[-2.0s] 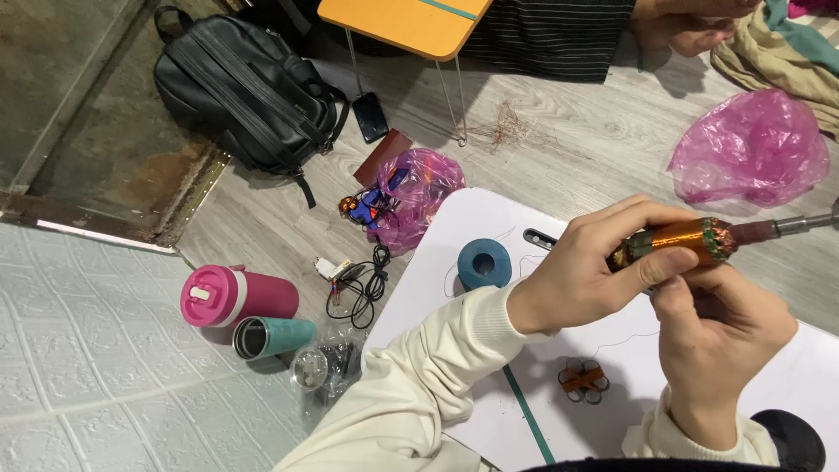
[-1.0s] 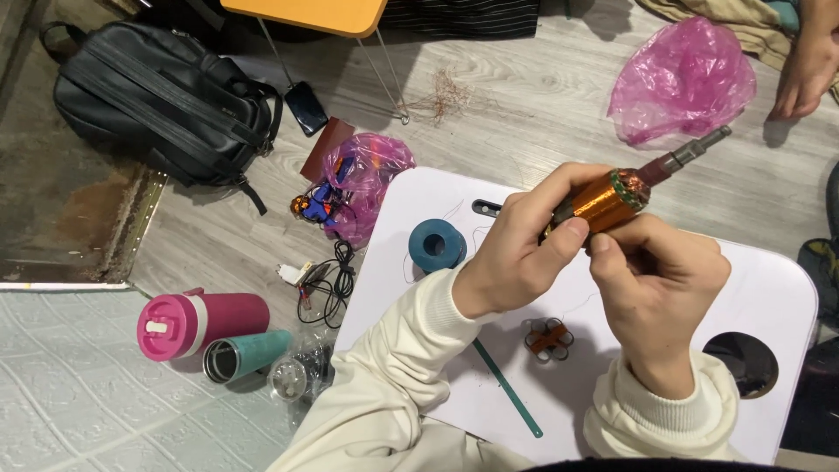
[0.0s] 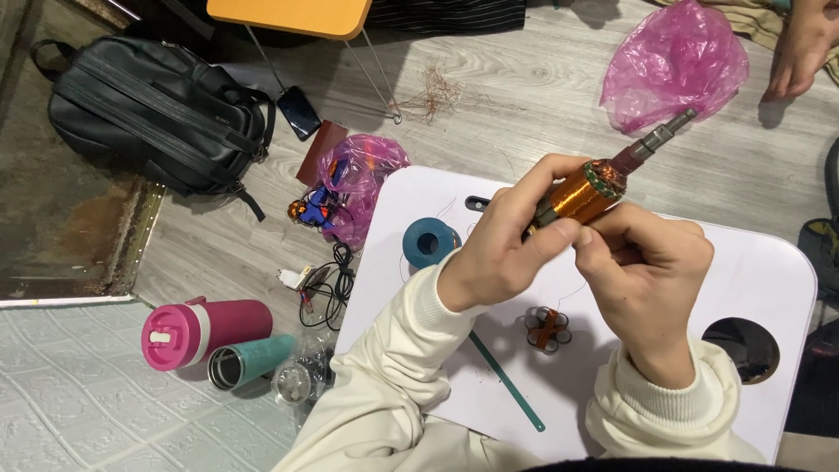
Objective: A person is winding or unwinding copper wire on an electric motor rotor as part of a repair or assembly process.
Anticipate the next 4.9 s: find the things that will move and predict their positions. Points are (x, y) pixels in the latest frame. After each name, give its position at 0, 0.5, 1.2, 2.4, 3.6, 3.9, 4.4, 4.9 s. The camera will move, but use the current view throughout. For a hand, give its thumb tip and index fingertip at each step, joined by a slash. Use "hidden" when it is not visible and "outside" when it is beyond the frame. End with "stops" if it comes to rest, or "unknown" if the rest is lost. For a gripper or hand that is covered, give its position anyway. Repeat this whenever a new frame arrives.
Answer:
flower-shaped ring bobbin with copper wire: (547, 329) (533, 336) (525, 332) (547, 317) (537, 322) (540, 317) (541, 309) (547, 288)
left hand: (574, 221)/(595, 174) (588, 230)/(587, 170) (571, 206)/(596, 159) (569, 234)/(594, 177) (577, 222)/(591, 154) (588, 225)/(595, 157) (583, 233)/(598, 163) (566, 204)/(596, 155)
right hand: (576, 222)/(588, 254) (579, 221)/(596, 248) (592, 212)/(600, 240) (587, 228)/(598, 258) (591, 214)/(599, 240) (590, 208)/(603, 243) (601, 209)/(598, 219) (584, 214)/(576, 231)

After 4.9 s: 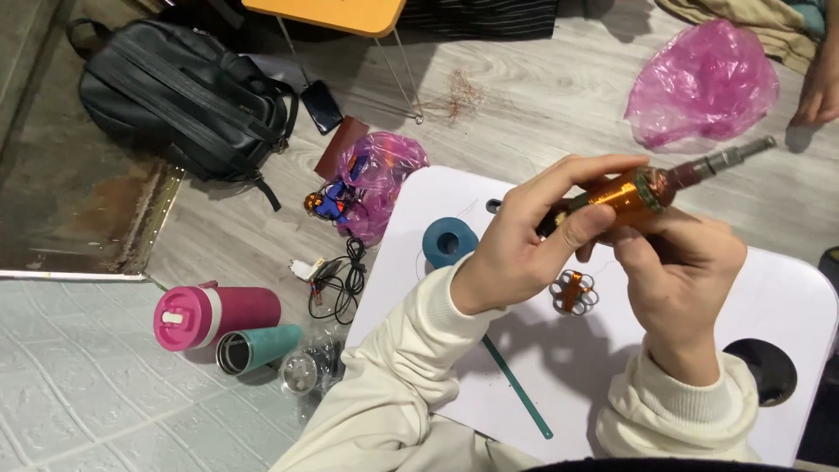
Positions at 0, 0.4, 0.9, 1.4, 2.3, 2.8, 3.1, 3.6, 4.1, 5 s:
flower-shaped ring bobbin with copper wire: (573, 292) (586, 288) (600, 281) stops
left hand: (607, 207)/(638, 161) (596, 217)/(643, 168) (615, 231)/(637, 171) (620, 210)/(644, 155) (601, 232)/(634, 166) (604, 235)/(636, 168) (603, 227)/(634, 173) (611, 237)/(631, 174) (610, 196)/(637, 155) (608, 227)/(626, 166)
right hand: (617, 221)/(606, 237) (616, 225)/(612, 242) (615, 228)/(616, 250) (629, 223)/(622, 252) (619, 229)/(619, 261) (614, 231)/(609, 260) (615, 232)/(605, 264) (612, 234)/(611, 260) (615, 219)/(612, 244) (613, 227)/(609, 250)

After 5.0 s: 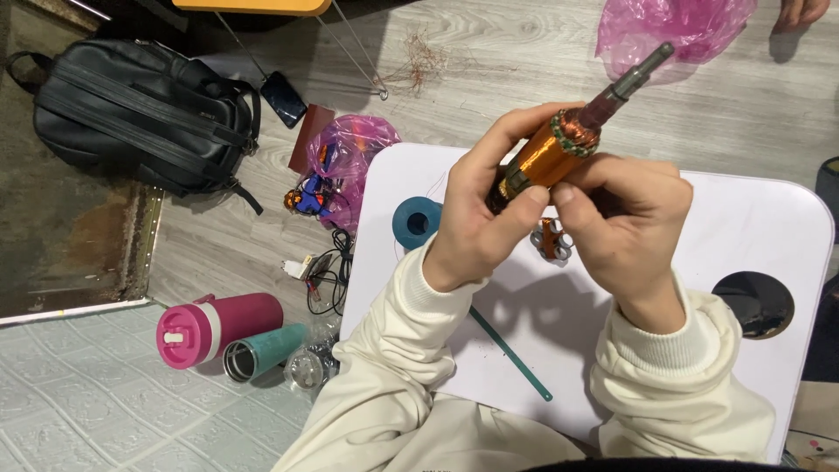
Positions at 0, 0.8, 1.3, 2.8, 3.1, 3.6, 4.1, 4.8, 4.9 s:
copper-wound motor rotor with steel shaft: (557, 148) (562, 135) (559, 137) (559, 134) (558, 136) (558, 139) (570, 132) (572, 138) (571, 139)
flower-shaped ring bobbin with copper wire: (551, 237) (551, 237) (551, 237) (535, 221) stops
left hand: (546, 183)/(562, 110) (537, 162)/(562, 98) (550, 174)/(554, 104) (524, 153)/(556, 104) (533, 165)/(554, 105) (551, 177)/(554, 116) (543, 160)/(565, 108) (532, 157)/(567, 100) (534, 157)/(565, 104)
right hand: (560, 180)/(563, 205) (555, 167)/(560, 202) (561, 169)/(574, 203) (559, 163)/(567, 194) (556, 168)/(564, 197) (548, 175)/(559, 208) (564, 168)/(560, 194) (564, 172)/(563, 197) (560, 177)/(558, 196)

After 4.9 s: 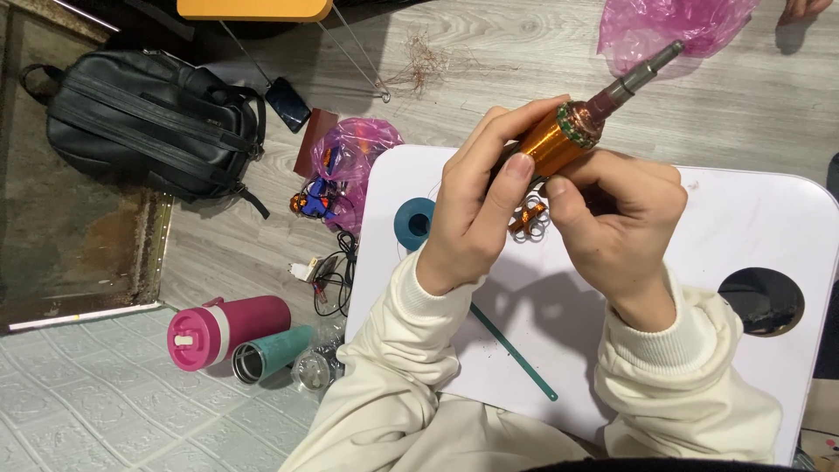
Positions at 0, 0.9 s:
left hand: (523, 157)/(554, 103) (546, 182)/(551, 121)
right hand: (552, 176)/(552, 194) (553, 191)/(569, 215)

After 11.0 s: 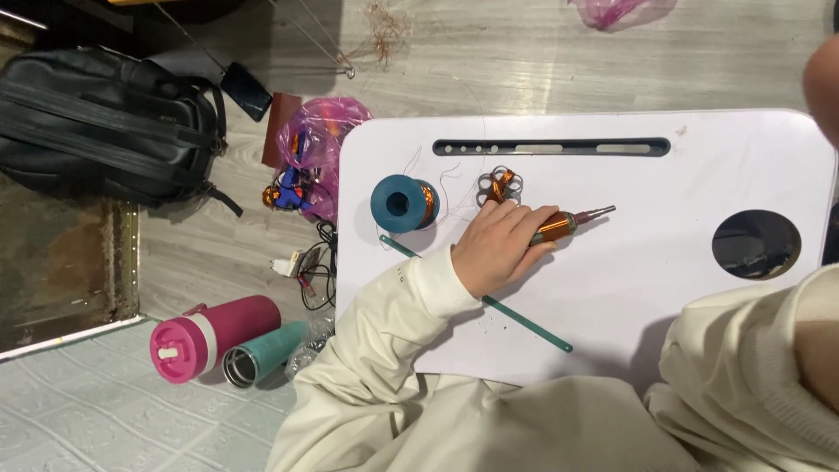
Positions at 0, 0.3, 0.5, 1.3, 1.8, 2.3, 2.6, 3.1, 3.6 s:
copper-wound motor rotor with steel shaft: (551, 227) (545, 241) (533, 263) (527, 286) (527, 272) (510, 264) stops
left hand: (555, 245)/(554, 208) (544, 263)/(544, 223) (535, 283)/(532, 245) (518, 305)/(512, 274) (521, 295)/(516, 264) (499, 285)/(491, 242) (506, 277)/(499, 253) stops

